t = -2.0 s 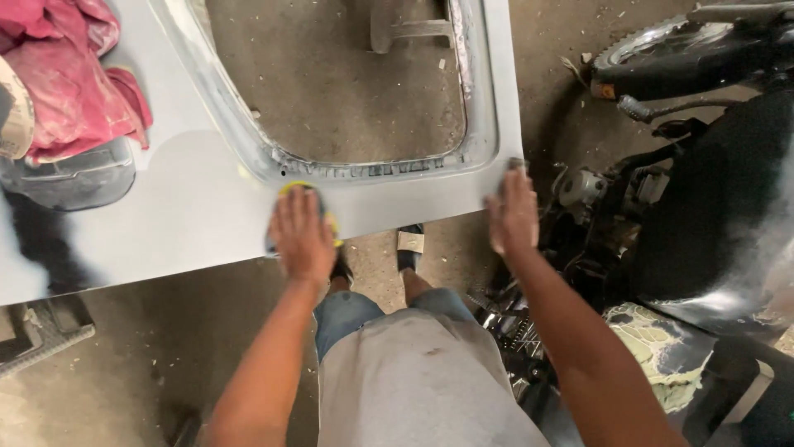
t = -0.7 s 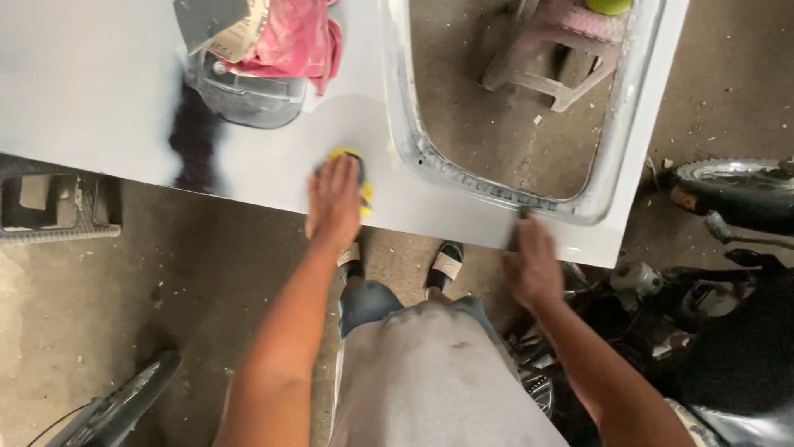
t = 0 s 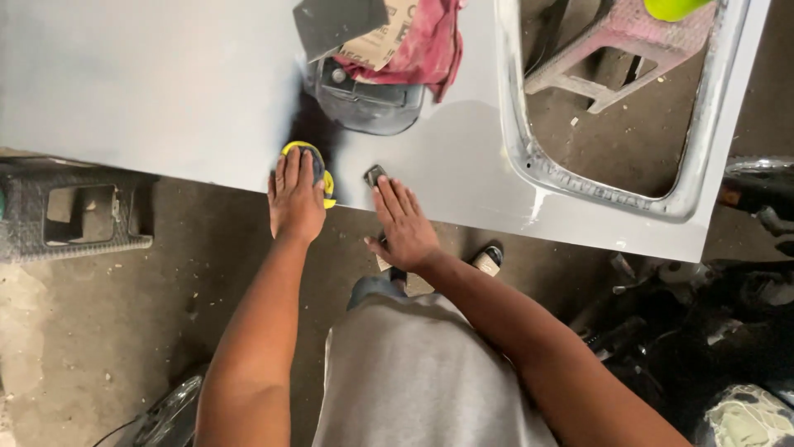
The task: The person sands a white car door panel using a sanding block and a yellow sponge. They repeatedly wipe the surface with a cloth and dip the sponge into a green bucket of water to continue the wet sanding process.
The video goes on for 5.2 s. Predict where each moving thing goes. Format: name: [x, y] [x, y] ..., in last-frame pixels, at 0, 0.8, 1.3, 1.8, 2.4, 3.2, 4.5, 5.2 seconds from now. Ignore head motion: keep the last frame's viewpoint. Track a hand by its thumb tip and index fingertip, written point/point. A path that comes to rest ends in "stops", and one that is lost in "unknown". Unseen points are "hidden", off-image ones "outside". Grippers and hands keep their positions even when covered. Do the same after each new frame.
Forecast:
yellow sponge with gray cloth: [306, 170] [307, 169] [315, 169] [326, 169] [326, 170] [326, 170] [354, 156] [559, 191]
small dark sanding block: [376, 179] [358, 182] [482, 200] [575, 204] [455, 144] [360, 153] [386, 179] [609, 212]
left hand: [320, 182]/[303, 152] [324, 183]/[308, 152] [333, 180]/[315, 152] [343, 182]/[325, 152] [343, 182]/[322, 153] [342, 187]/[325, 156] [362, 179]/[362, 144] [564, 215]/[573, 187]
right hand: [369, 240]/[385, 186] [349, 239]/[362, 189] [450, 244]/[481, 204] [542, 240]/[573, 208] [429, 195]/[458, 152] [366, 204]/[378, 157] [374, 226]/[397, 186] [571, 246]/[606, 217]

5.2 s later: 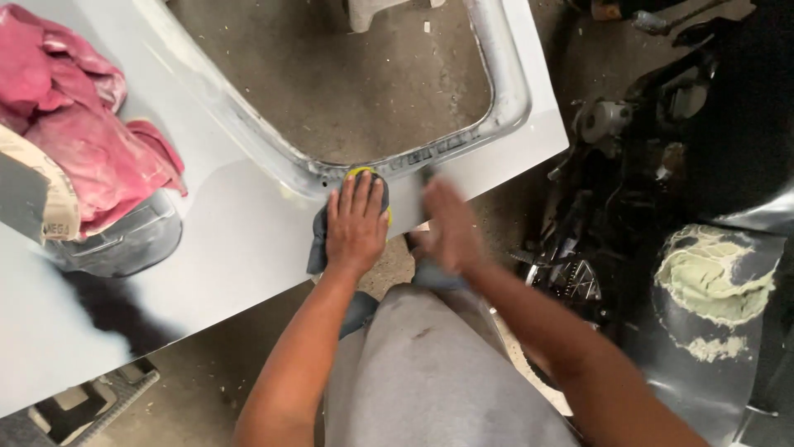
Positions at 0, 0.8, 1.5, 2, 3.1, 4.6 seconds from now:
yellow sponge with gray cloth: [357, 201] [355, 215] [231, 172] [101, 349] [134, 335] [132, 305]
small dark sanding block: [429, 178] [398, 201] [322, 226] [164, 251] [63, 336] outside
left hand: [384, 214]/[376, 181] [370, 234]/[360, 201] [268, 184]/[235, 156] [134, 333]/[95, 329] [119, 351]/[66, 341] [32, 280]/outside
right hand: [414, 234]/[429, 185] [421, 246]/[413, 207] [345, 284]/[328, 239] [192, 295]/[172, 258] [100, 346]/[65, 340] [131, 333]/[120, 299]

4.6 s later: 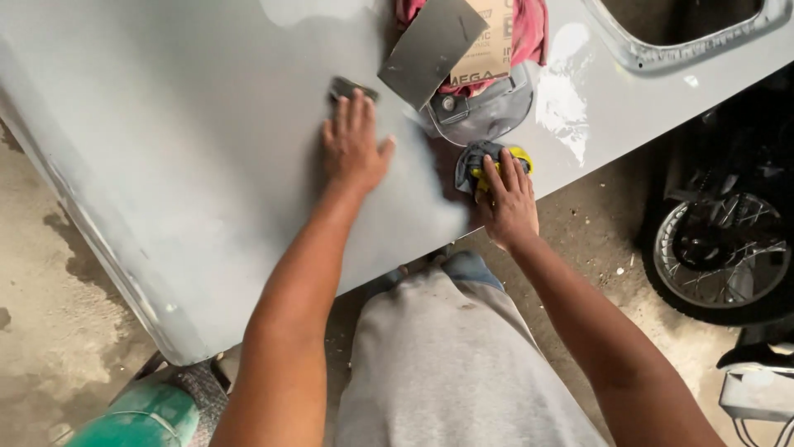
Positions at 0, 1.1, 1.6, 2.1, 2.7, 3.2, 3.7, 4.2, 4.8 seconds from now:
yellow sponge with gray cloth: [491, 166] [528, 157] [523, 156] [520, 155] [522, 157] [519, 157] [522, 155] [520, 156] [517, 167]
small dark sanding block: [352, 93] [426, 144] [422, 154] [422, 148] [449, 181] [450, 178] [451, 170] [428, 155] [438, 192]
left hand: [396, 147]/[376, 101] [449, 196]/[436, 151] [450, 197]/[432, 155] [456, 190]/[433, 151] [481, 231]/[460, 188] [480, 230]/[461, 189] [477, 219]/[460, 177] [458, 205]/[443, 161] [449, 254]/[451, 205]
right hand: [479, 199]/[487, 158] [520, 183]/[530, 149] [522, 182]/[530, 151] [521, 180]/[530, 148] [525, 181]/[531, 148] [523, 179]/[529, 148] [522, 180]/[531, 148] [523, 184]/[532, 149] [501, 195]/[515, 159]

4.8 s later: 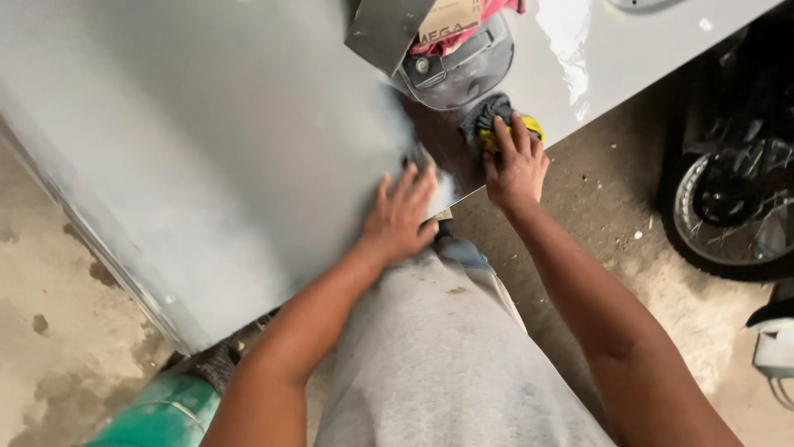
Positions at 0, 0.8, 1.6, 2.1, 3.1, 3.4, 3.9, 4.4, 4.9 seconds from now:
yellow sponge with gray cloth: [501, 128] [488, 134] [488, 129] [558, 83] [553, 82] stops
small dark sanding block: [419, 163] [381, 100] [430, 186] [485, 156] [479, 175] [369, 235] [368, 209] [371, 195] [358, 159]
left hand: [436, 226]/[434, 175] [407, 163]/[402, 113] [453, 239]/[439, 192] [518, 198]/[495, 160] [511, 213]/[487, 181] [414, 242]/[382, 231] [427, 214]/[390, 195] [422, 201]/[380, 185] [421, 166]/[376, 145]
right hand: [487, 160]/[498, 119] [476, 164]/[485, 126] [496, 162]/[497, 126] [554, 108]/[567, 71] [557, 101]/[568, 67] stops

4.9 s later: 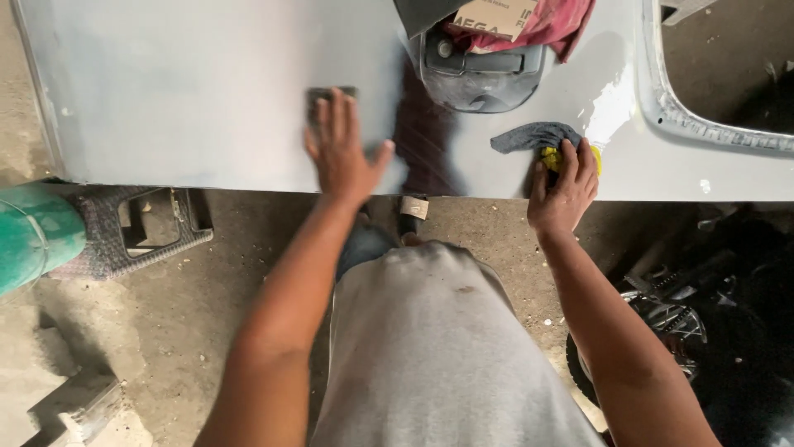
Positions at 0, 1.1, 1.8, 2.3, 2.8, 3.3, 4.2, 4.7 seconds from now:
yellow sponge with gray cloth: [550, 145] [552, 147] [553, 150] [551, 148] [549, 149] [549, 146] [315, 154] [289, 106]
small dark sanding block: [331, 101] [470, 153] [367, 59] [351, 65] [357, 54] [336, 98] [247, 134] [237, 134]
left hand: [387, 146]/[355, 99] [471, 227]/[481, 167] [407, 112]/[382, 61] [411, 124]/[387, 71] [406, 101]/[374, 48] [386, 145]/[351, 95] [288, 181]/[260, 134] [273, 185]/[253, 135]
right hand: [540, 165]/[567, 140] [542, 169]/[569, 144] [542, 169]/[568, 146] [543, 168]/[569, 144] [542, 169]/[567, 145] [539, 167]/[567, 140] [329, 166]/[316, 148] [300, 130]/[285, 96]

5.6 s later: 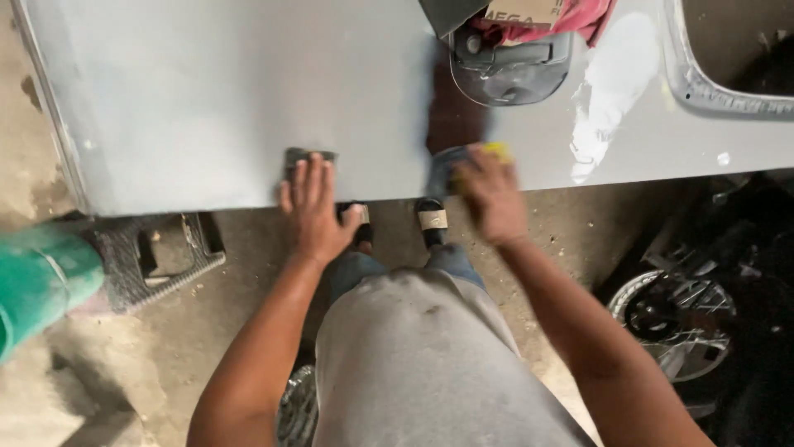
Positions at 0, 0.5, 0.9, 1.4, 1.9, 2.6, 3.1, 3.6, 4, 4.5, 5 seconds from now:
yellow sponge with gray cloth: [470, 165] [591, 136] [593, 135] [595, 131] [591, 133] [594, 133] [518, 137] [340, 147] [163, 159] outside outside
small dark sanding block: [310, 161] [361, 181] [458, 183] [468, 161] [490, 169] [328, 155] [338, 175] [208, 186] [130, 307] outside outside
left hand: [354, 199]/[325, 159] [424, 212]/[395, 172] [483, 234]/[469, 185] [496, 213]/[476, 168] [507, 220]/[500, 174] [377, 176]/[338, 148] [363, 209]/[351, 173] [213, 206]/[210, 180] [142, 318]/[118, 305] [13, 361]/outside [1, 352]/outside
right hand: [465, 193]/[459, 162] [587, 160]/[598, 135] [587, 157]/[600, 131] [589, 154]/[601, 129] [589, 156]/[600, 131] [585, 155]/[597, 128] [499, 160]/[506, 128] [323, 176]/[318, 145] [161, 195]/[134, 171] outside outside

